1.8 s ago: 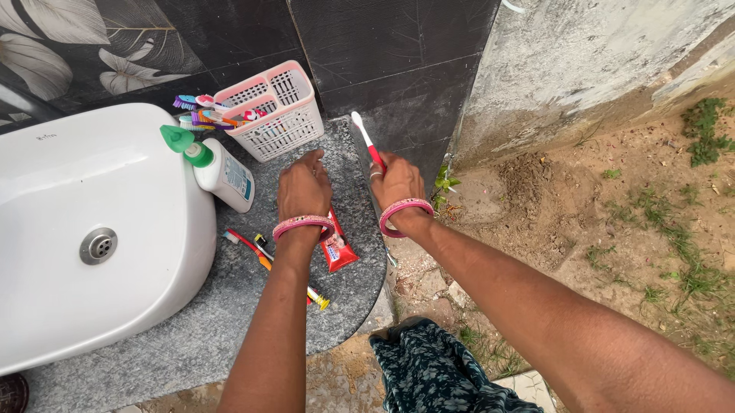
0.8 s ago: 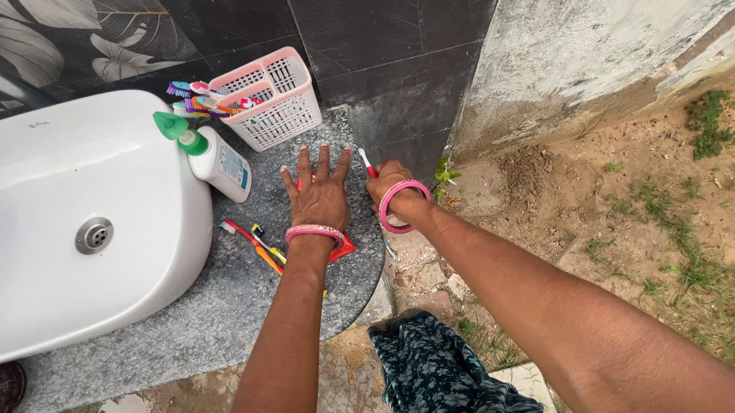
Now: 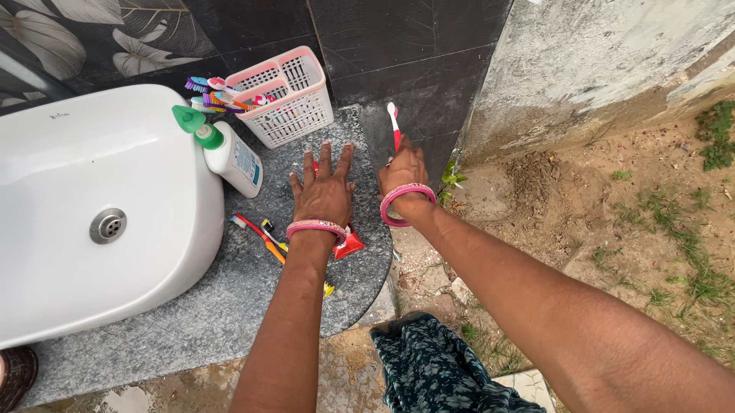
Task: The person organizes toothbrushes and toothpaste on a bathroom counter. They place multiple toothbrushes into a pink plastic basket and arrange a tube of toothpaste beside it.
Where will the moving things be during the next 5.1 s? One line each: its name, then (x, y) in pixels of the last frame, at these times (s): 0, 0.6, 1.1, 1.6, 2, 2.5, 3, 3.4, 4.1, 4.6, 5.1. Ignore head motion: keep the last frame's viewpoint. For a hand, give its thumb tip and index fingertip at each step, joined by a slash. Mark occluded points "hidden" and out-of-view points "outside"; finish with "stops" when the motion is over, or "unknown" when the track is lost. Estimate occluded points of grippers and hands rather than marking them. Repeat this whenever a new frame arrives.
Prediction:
red and white toothbrush: (397, 137) (313, 139) (300, 140) (236, 116) (163, 66) (198, 58) (246, 85) (243, 86) (238, 94) stops
yellow toothbrush with black bristles: (285, 249) (285, 249) (285, 249) (285, 249) (285, 249) (285, 249) (285, 249) (285, 249) (285, 249) (285, 249) (255, 206)
left hand: (351, 184)/(348, 144) (301, 129)/(279, 123) (285, 124)/(248, 112) (198, 90)/(150, 72) (115, 50)/(57, 22) (161, 28)/(123, 7) (204, 54)/(207, 58) (207, 61)/(203, 49) (272, 142)/(275, 137) (267, 214)/(258, 204) (268, 188)/(256, 174)
right hand: (389, 170)/(404, 142) (341, 164)/(336, 141) (335, 161)/(336, 143) (319, 149)/(322, 143) (298, 108)/(280, 81) (288, 116)/(275, 91) (291, 119)/(277, 91) (292, 124)/(276, 92) (293, 156)/(288, 149) (289, 191)/(277, 181) (281, 198)/(280, 182)

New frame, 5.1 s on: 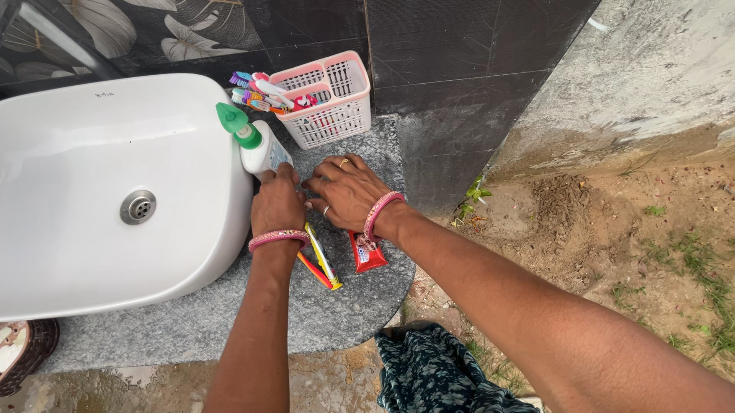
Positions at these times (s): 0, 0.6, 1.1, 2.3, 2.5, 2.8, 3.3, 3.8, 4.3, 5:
yellow toothbrush with black bristles: (317, 249) (321, 199) (313, 163) (406, 144) (436, 167) (421, 164) (387, 123) (321, 118) (277, 59) (290, 59)
left hand: (299, 194)/(290, 178) (311, 154)/(296, 135) (286, 141)/(278, 123) (345, 150)/(342, 115) (347, 159)/(343, 116) (351, 165)/(350, 130) (356, 134)/(343, 110) (294, 99)/(286, 77) (232, 37)/(223, 13) (284, 49)/(270, 36)
right hand: (313, 207)/(313, 189) (316, 196)/(308, 182) (320, 184)/(325, 151) (406, 169)/(416, 171) (428, 174)/(434, 178) (418, 174)/(420, 176) (405, 148)/(404, 132) (367, 145)/(360, 131) (347, 107)/(329, 79) (324, 98)/(326, 91)

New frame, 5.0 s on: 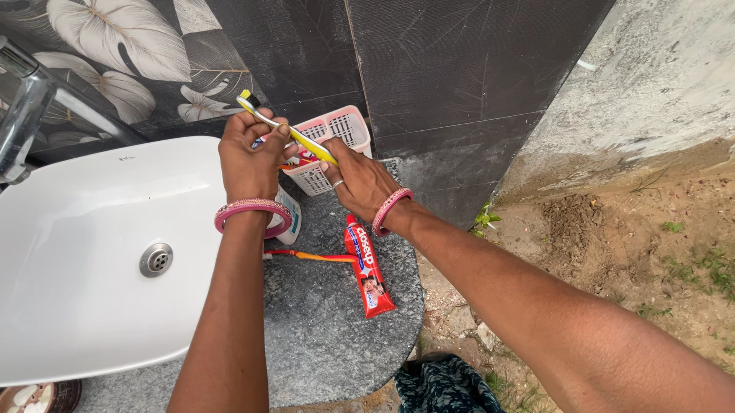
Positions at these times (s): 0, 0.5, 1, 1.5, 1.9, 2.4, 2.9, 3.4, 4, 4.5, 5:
red and white toothbrush: (288, 158) (289, 156) (286, 128) (273, 116) (267, 131) (276, 125) (302, 115) (302, 108) (283, 126) (301, 123) (315, 100)
yellow toothbrush with black bristles: (293, 133) (311, 133) (302, 119) (301, 100) (310, 109) (277, 112) (302, 103) (305, 94) (284, 103) (292, 99) (307, 72)
orange and blue toothbrush: hidden hidden hidden (290, 159) (290, 159) (290, 159) (291, 164) (272, 131) (277, 132) (291, 126) (300, 104)
left hand: (287, 126)/(273, 114) (278, 160)/(276, 141) (262, 97)/(264, 111) (232, 92)/(230, 96) (239, 107)/(239, 111) (264, 98)/(255, 99) (263, 167)/(269, 159) (256, 122)/(256, 115) (267, 123)/(265, 107) (261, 130)/(258, 130) (252, 147)/(248, 145)
right hand: (326, 164)/(328, 155) (322, 155)/(336, 153) (306, 142)/(309, 114) (305, 129)/(304, 115) (326, 137)/(316, 107) (286, 143)/(284, 125) (303, 132)/(304, 117) (300, 125)/(307, 117) (285, 138)/(288, 125) (293, 133)/(298, 123) (297, 110)/(304, 102)

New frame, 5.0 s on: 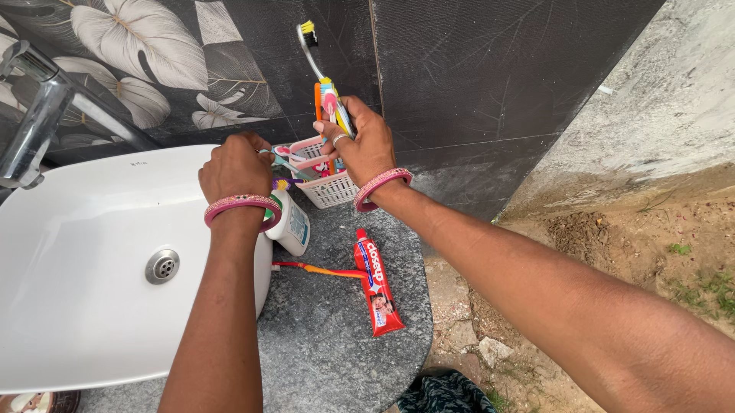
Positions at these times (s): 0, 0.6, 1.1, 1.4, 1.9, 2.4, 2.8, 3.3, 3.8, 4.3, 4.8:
red and white toothbrush: (333, 115) (328, 98) (314, 143) (311, 146) (331, 118) (325, 106) (329, 135) (327, 139) (328, 134) (319, 138) (320, 142)
yellow toothbrush with black bristles: (328, 87) (321, 70) (303, 115) (302, 115) (326, 92) (326, 87) (329, 121) (326, 123) (329, 121) (326, 121) (328, 112)
orange and blue toothbrush: (320, 119) (312, 104) (310, 152) (311, 159) (280, 135) (282, 141) (296, 143) (303, 156) (306, 160) (279, 155) (290, 127)
mint green toothbrush: (286, 163) (274, 150) (304, 172) (304, 172) (304, 172) (304, 172) (304, 172) (304, 172) (304, 172) (304, 172) hidden
left hand: (267, 158)/(263, 156) (234, 125)/(237, 123) (276, 165)/(287, 126) (302, 162)/(290, 121) (248, 96)/(251, 99) (257, 109)/(257, 109) (274, 118)/(273, 116) (293, 143)/(296, 140) (294, 149)/(296, 141) (272, 136)/(280, 131) (282, 109)/(285, 89)
right hand: (316, 124)/(323, 117) (305, 104)/(312, 97) (309, 148)/(308, 135) (312, 153)/(307, 141) (318, 126)/(326, 122) (319, 112)/(332, 109) (332, 148)/(341, 143) (327, 146)/(339, 143) (323, 144)/(341, 150) (307, 146)/(330, 147) (290, 151)/(312, 136)

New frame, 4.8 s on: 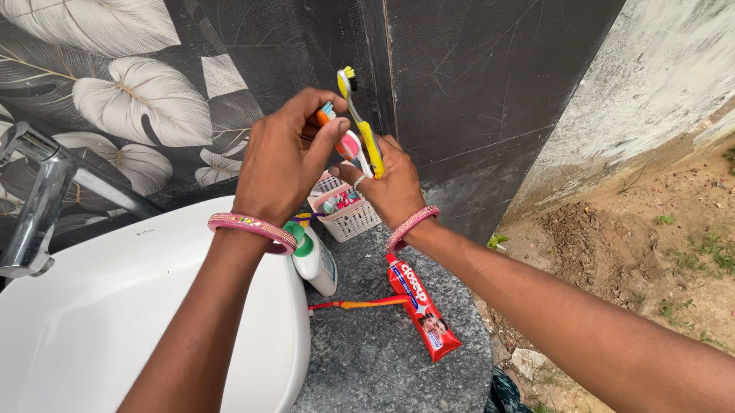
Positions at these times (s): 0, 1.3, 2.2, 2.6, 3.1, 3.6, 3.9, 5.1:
red and white toothbrush: (361, 158) (379, 168) (384, 171) (370, 180) (369, 183) (382, 172) (385, 172) (352, 154)
yellow toothbrush with black bristles: (364, 128) (384, 164) (387, 162) (375, 176) (371, 179) (388, 173) (391, 174) (358, 155)
orange and blue toothbrush: (343, 143) (366, 144) (371, 148) (355, 159) (353, 165) (370, 153) (373, 152) (338, 131)
mint green toothbrush: hidden (357, 165) (360, 167) (348, 176) (347, 180) (361, 170) (364, 168) (332, 147)
purple and blue toothbrush: (298, 188) (298, 188) (306, 190) (307, 184) (307, 175) (304, 184) stops
pink and white patterned toothbrush: hidden (310, 190) (310, 190) (310, 190) (310, 190) (310, 190) (310, 190) (331, 204)
left hand: (344, 123)/(339, 107) (304, 143)/(306, 132) (296, 173)/(294, 177) (297, 200)/(298, 183) (284, 149)/(289, 152) (292, 171)/(301, 162) (311, 151)/(321, 130) (331, 169)/(327, 144)
right hand: (334, 172)/(350, 154) (362, 183)/(365, 173) (365, 183)/(371, 178) (353, 189)/(359, 186) (353, 195)/(358, 195) (364, 185)/(367, 179) (367, 183)/(370, 177) (337, 170)/(343, 169)

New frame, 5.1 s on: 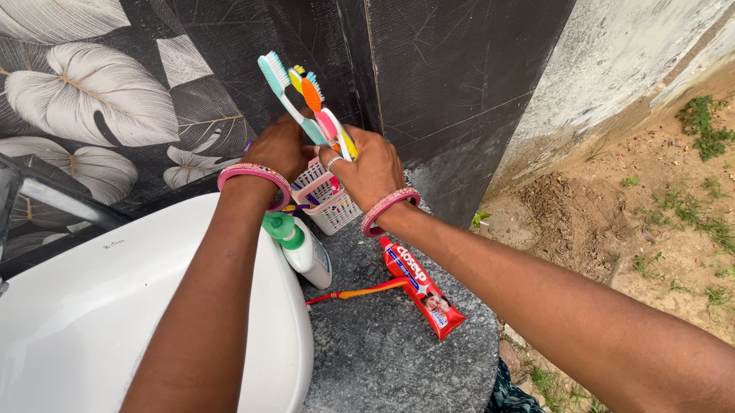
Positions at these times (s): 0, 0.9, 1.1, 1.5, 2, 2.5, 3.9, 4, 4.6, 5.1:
red and white toothbrush: (335, 133) (368, 140) (371, 135) (374, 134) (366, 133) (355, 137) (357, 147) (357, 147) stops
yellow toothbrush with black bristles: (342, 134) (374, 142) (378, 140) (381, 139) (373, 140) (364, 145) (367, 154) stops
orange and blue toothbrush: (318, 110) (355, 116) (358, 110) (362, 108) (352, 106) (341, 112) (344, 124) (343, 123) (340, 124) (339, 129)
mint green toothbrush: (312, 130) (345, 135) (348, 130) (352, 129) (343, 127) (333, 133) (336, 145) (336, 144) (333, 145) (332, 150)
pink and white patterned toothbrush: (333, 178) (306, 136) (307, 124) (309, 146) (301, 139) (294, 142) (307, 147) (306, 148) (315, 176) (317, 195)
left hand: (312, 153)/(305, 128) (264, 114)/(260, 119) (244, 96)/(242, 101) (239, 111)/(237, 115) (248, 110)/(245, 113) (244, 105)/(242, 110) (259, 114)/(255, 123) (264, 118)/(259, 127) (286, 162)/(286, 161) (294, 205)/(280, 184)
right hand: (322, 152)/(327, 151) (352, 156)/(354, 156) (354, 150)/(355, 151) (355, 147)/(356, 151) (348, 147)/(348, 148) (339, 154)/(340, 155) (342, 163)/(344, 158) (340, 163)/(344, 155) (340, 165)/(344, 157) (339, 170)/(345, 171)

